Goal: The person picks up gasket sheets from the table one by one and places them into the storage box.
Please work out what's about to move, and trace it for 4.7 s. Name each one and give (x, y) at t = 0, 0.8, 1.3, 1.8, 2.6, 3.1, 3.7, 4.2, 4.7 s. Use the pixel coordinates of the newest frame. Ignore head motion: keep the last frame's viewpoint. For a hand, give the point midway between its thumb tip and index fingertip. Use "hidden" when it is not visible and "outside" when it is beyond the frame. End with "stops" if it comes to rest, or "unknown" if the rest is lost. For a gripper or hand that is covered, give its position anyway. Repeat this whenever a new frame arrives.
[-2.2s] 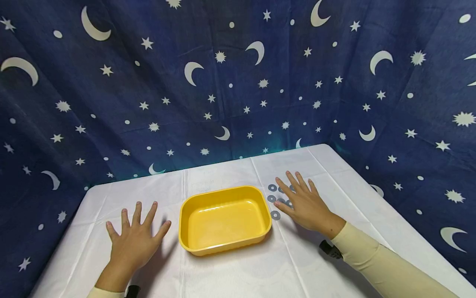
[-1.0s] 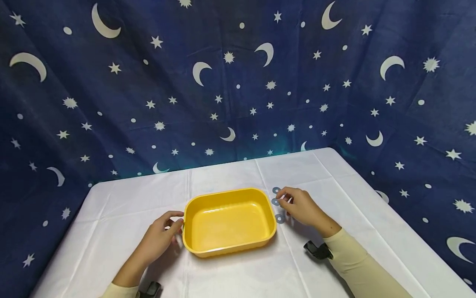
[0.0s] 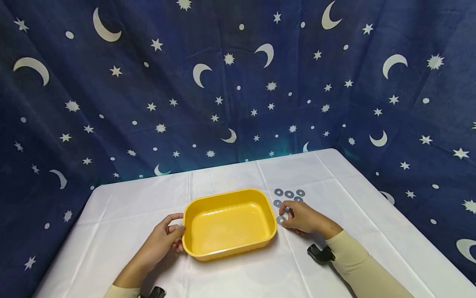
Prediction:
gray metal ring gasket: (282, 220) (282, 220) (282, 221) (278, 211) (247, 213) (235, 222) (235, 229) stops
right hand: (283, 222) (284, 222) (285, 220) (282, 211) (250, 214) (238, 223) (236, 228) stops

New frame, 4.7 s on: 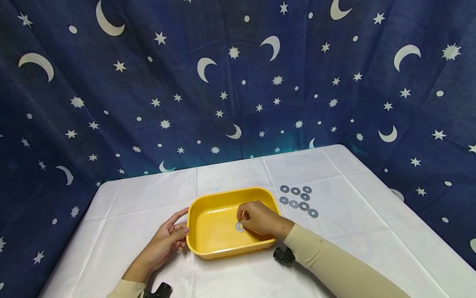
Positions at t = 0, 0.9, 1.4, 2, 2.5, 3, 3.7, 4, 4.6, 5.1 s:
right hand: (242, 224) (260, 207) (277, 196) (290, 195) (293, 201) (296, 206) stops

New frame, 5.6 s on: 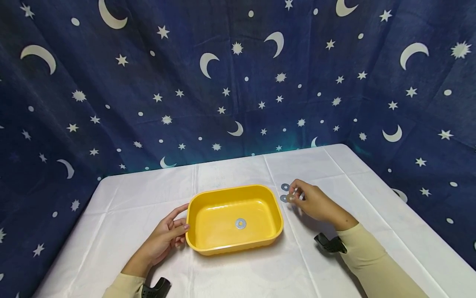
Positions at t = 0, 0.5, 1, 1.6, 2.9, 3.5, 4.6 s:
gray metal ring gasket: (290, 198) (279, 199) (263, 204) (239, 211) (227, 229) stops
right hand: (293, 198) (282, 201) (266, 205) (241, 213) (227, 228) (230, 226) (250, 204)

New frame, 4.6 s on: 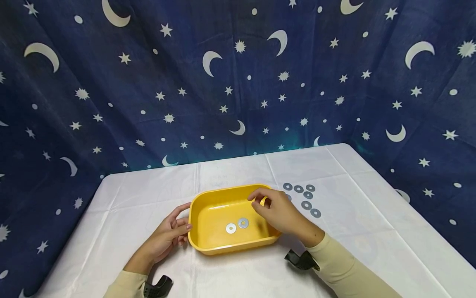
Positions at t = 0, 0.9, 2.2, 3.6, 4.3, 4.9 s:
gray metal ring gasket: (288, 197) hidden (287, 198) (288, 201) (284, 194) (272, 192)
right hand: (252, 204) (279, 187) (289, 199) (289, 201) (285, 192) (274, 192)

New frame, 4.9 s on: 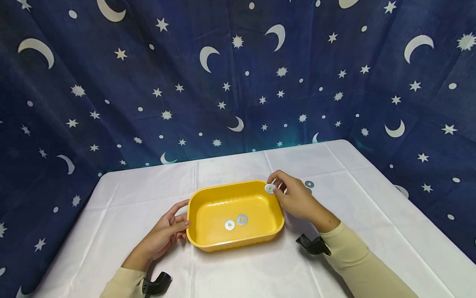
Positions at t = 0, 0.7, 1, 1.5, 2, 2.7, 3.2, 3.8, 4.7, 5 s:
gray metal ring gasket: (270, 189) (249, 210) (245, 220) (246, 229) stops
right hand: (272, 188) (250, 211) (246, 220) (247, 226) (249, 225) (247, 220) (253, 199) (275, 183) (302, 181) (309, 181)

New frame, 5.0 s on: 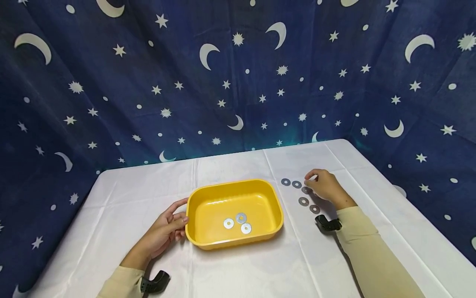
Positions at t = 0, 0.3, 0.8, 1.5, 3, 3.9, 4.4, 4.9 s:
gray metal ring gasket: hidden (309, 183) (310, 182) (311, 185) (310, 189) (282, 179) (265, 187) (244, 202)
right hand: (308, 181) (310, 181) (310, 183) (312, 186) (312, 187) (285, 179) (268, 188) (246, 203)

